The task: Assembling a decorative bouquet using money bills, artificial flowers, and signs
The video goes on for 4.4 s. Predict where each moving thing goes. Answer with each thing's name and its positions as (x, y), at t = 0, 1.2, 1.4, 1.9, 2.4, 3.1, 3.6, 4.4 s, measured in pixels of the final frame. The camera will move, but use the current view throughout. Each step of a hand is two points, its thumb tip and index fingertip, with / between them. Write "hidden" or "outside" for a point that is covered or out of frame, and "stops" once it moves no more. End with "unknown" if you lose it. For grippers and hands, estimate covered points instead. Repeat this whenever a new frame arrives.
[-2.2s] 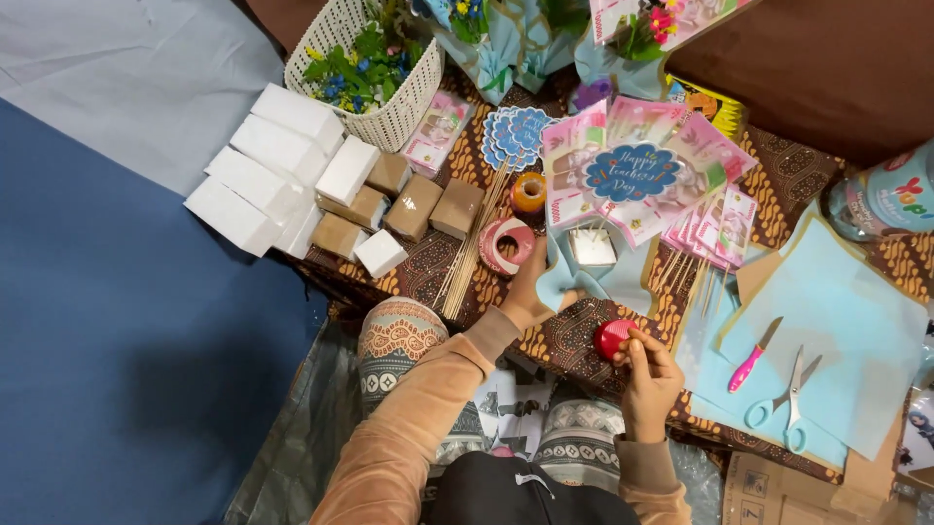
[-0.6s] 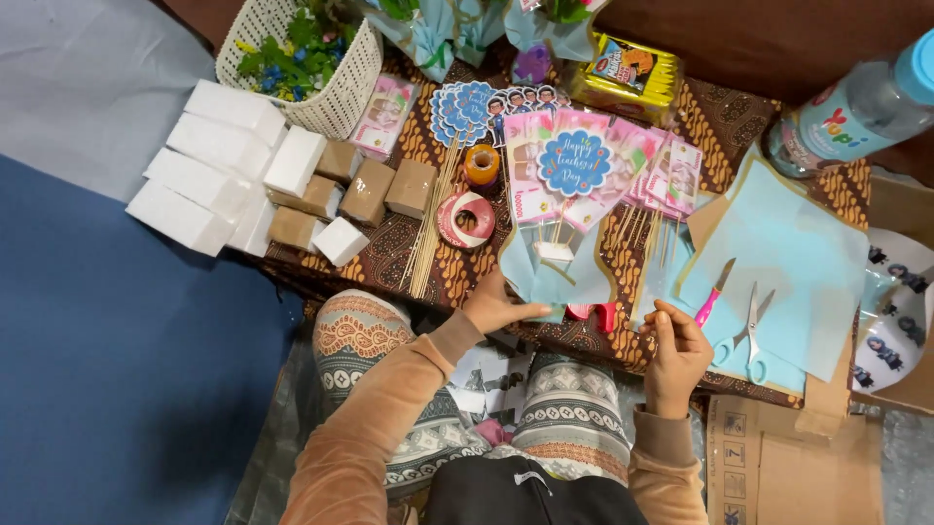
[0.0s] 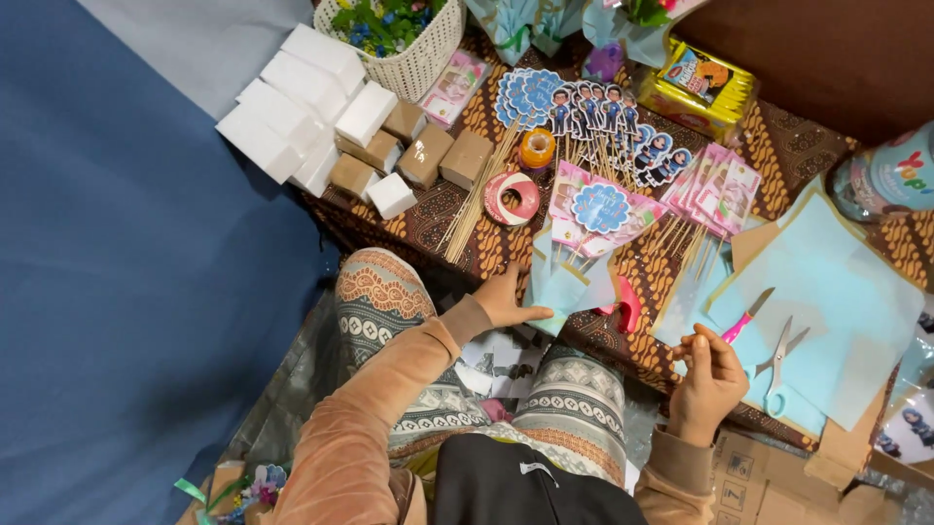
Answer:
red tape dispenser: (625, 303) (625, 303) (648, 323) (643, 311) stops
Malkist snack packet: (698, 74) (698, 74) (698, 74) (698, 74) (698, 74) (719, 74) (644, 305) (631, 321)
left hand: (546, 316)/(525, 270) (633, 399)/(635, 385) (754, 381)/(758, 357) (832, 337)/(853, 301) (724, 104)/(717, 109) (723, 99)/(707, 111) (599, 318)/(595, 315) (553, 323)/(530, 273)
right hand: (700, 339)/(700, 328) (788, 415)/(805, 406) (796, 411)/(823, 408) (757, 356)/(830, 356) (780, 362)/(835, 356) (783, 349)/(834, 347) (717, 344)/(715, 337) (626, 350)/(625, 341)

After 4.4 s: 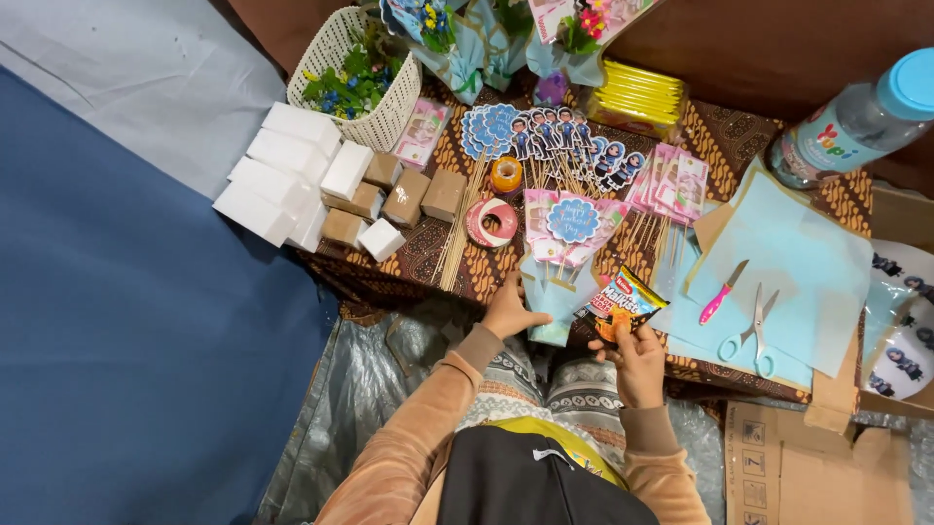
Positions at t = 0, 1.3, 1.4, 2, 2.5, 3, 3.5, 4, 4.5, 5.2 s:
money bouquet in light blue wrap: (562, 260) (608, 284) (608, 281) (608, 278) (600, 273) (584, 256) (588, 256) (583, 250) (640, 263) (595, 304)
Malkist snack packet: (622, 303) (615, 299) (604, 294) (577, 301) (577, 307) (727, 276) (725, 162) (722, 140) stops
blue Happy Teachers' Day sign: (572, 220) (627, 260) (626, 258) (624, 257) (614, 256) (598, 219) (605, 220) (599, 214) (666, 226) (614, 274)
left hand: (552, 317)/(523, 276) (565, 347)/(548, 294) (565, 350)/(549, 296) (565, 352)/(548, 294) (565, 354)/(545, 295) (563, 321)/(538, 265) (559, 316)/(547, 257) (555, 309)/(544, 260) (598, 332)/(579, 269) (564, 380)/(554, 325)
right hand: (622, 329)/(620, 322) (622, 327)/(633, 313) (616, 321)/(626, 305) (589, 327)/(610, 308) (577, 327)/(610, 294) (737, 294)/(734, 305) (740, 156)/(736, 174) (726, 210)/(748, 200) (619, 345)/(635, 318) (588, 396)/(584, 347)

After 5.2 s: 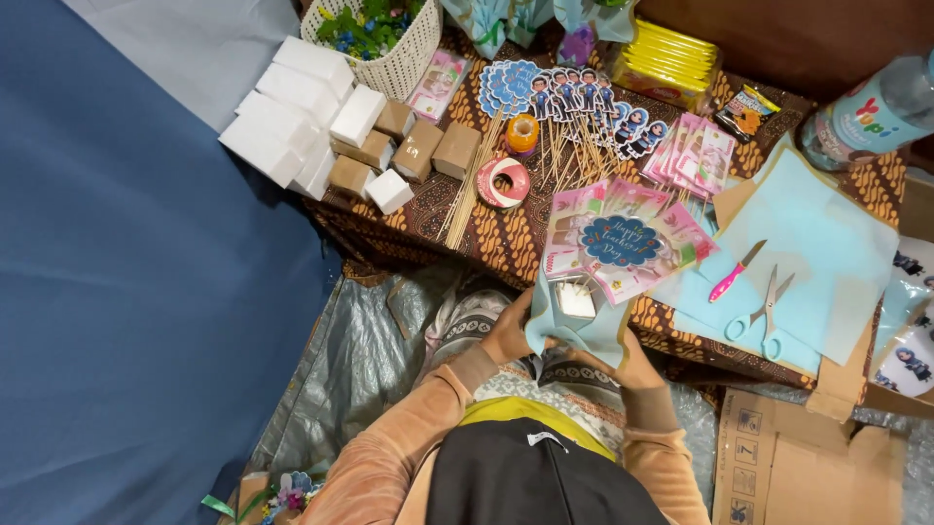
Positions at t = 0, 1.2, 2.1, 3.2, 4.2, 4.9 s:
money bouquet in light blue wrap: (598, 270) (624, 300) (619, 302) (620, 293) (607, 273) (610, 233)
blue Happy Teachers' Day sign: (620, 241) (666, 276) (648, 278) (658, 261) (639, 243) (645, 200)
left hand: (560, 344)/(555, 289) (555, 365)/(569, 307) (542, 374)/(570, 318) (559, 362)/(570, 304) (559, 349)/(563, 298) (570, 293)/(571, 246)
right hand: (583, 362)/(584, 315) (683, 296)/(680, 286) (661, 291)/(642, 270) (674, 273)/(673, 245) (652, 248)/(643, 219) (660, 211)/(655, 192)

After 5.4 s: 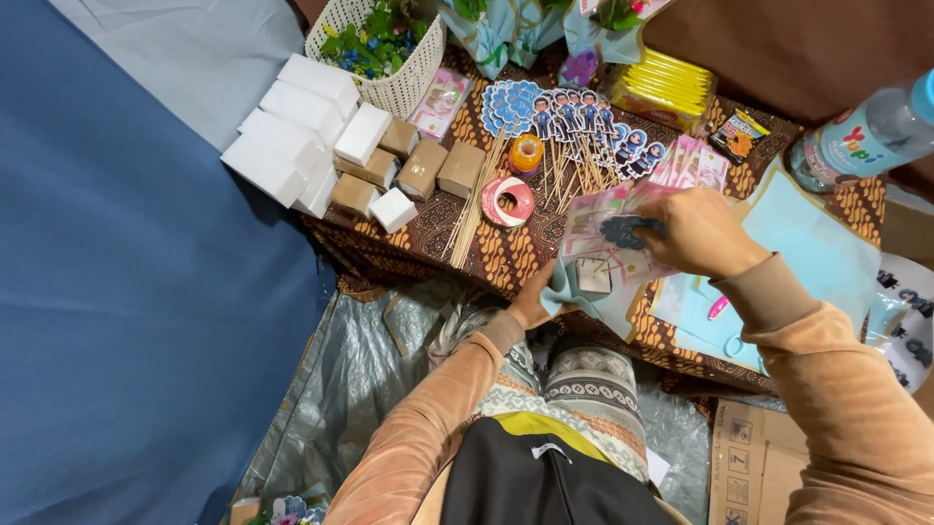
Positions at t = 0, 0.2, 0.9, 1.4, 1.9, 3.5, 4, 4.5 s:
money bouquet in light blue wrap: (603, 255) (600, 260) (592, 230) (571, 259) (584, 258) (580, 249) stops
blue Happy Teachers' Day sign: (630, 232) (622, 235) (610, 195) (582, 218) stops
blue and yellow flower sprig: hidden hidden hidden hidden hidden (358, 31) (374, 14) outside
left hand: (582, 308)/(573, 263) (581, 308)/(568, 264) (556, 302)/(543, 253) (559, 329)/(537, 289) (568, 325)/(539, 287) (321, 2)/outside (348, 10)/(351, 12) (456, 8)/outside
right hand: (647, 237)/(645, 225) (639, 240)/(634, 228) (729, 282)/(741, 256) (571, 343)/(583, 316) (560, 346)/(575, 328) unknown

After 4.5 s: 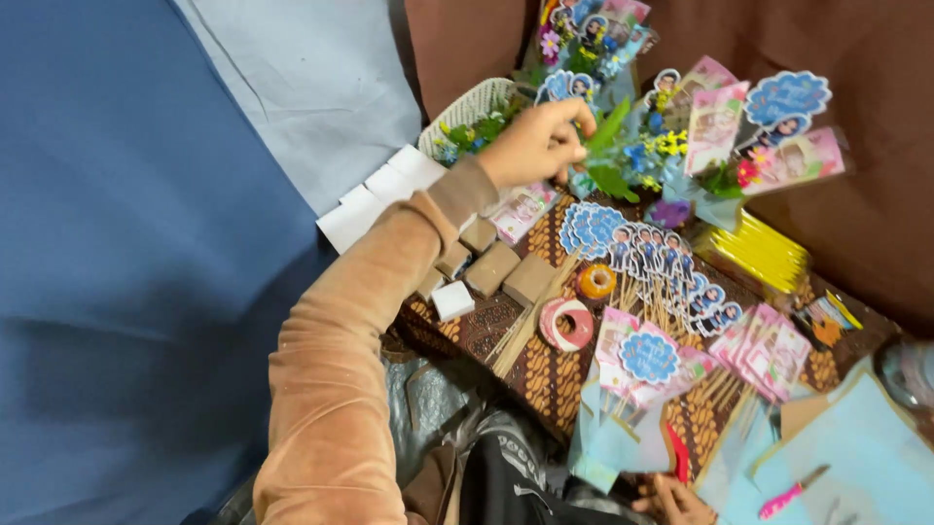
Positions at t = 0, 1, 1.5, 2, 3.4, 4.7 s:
money bouquet in light blue wrap: (628, 394) (636, 379) (641, 373) (695, 454) (709, 474) (702, 472)
blue Happy Teachers' Day sign: (648, 356) (660, 341) (665, 327) (732, 431) (750, 460) (737, 448)
blue and yellow flower sprig: (628, 153) (700, 479) (692, 490) outside (683, 523) (659, 492)
left hand: (578, 154)/(586, 141) (616, 487)/(586, 415) (619, 500)/(596, 424) outside/(630, 473) outside/(630, 485) outside/(627, 506)
right hand: (662, 481)/(649, 482) (686, 515)/(689, 508) (676, 522)/(683, 507) outside outside outside

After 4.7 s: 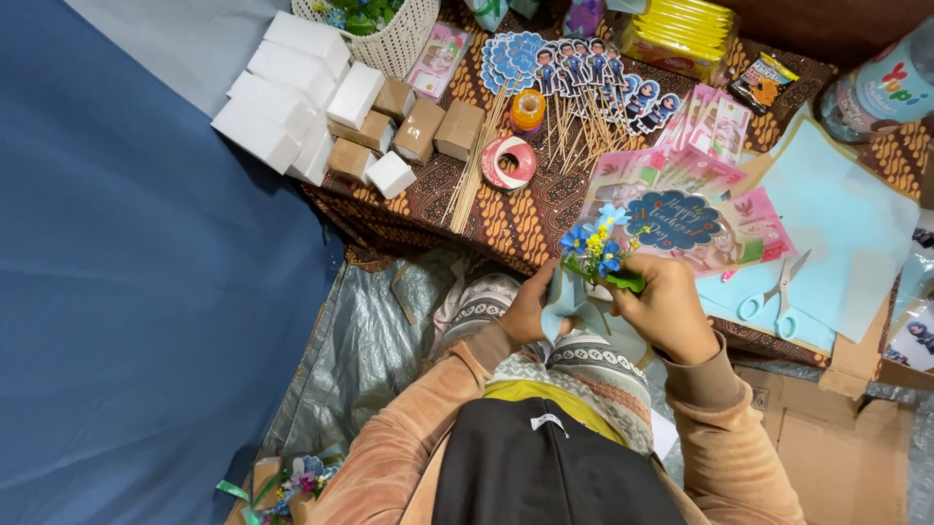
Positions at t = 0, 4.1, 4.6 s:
left hand: (576, 322)/(577, 273) outside outside

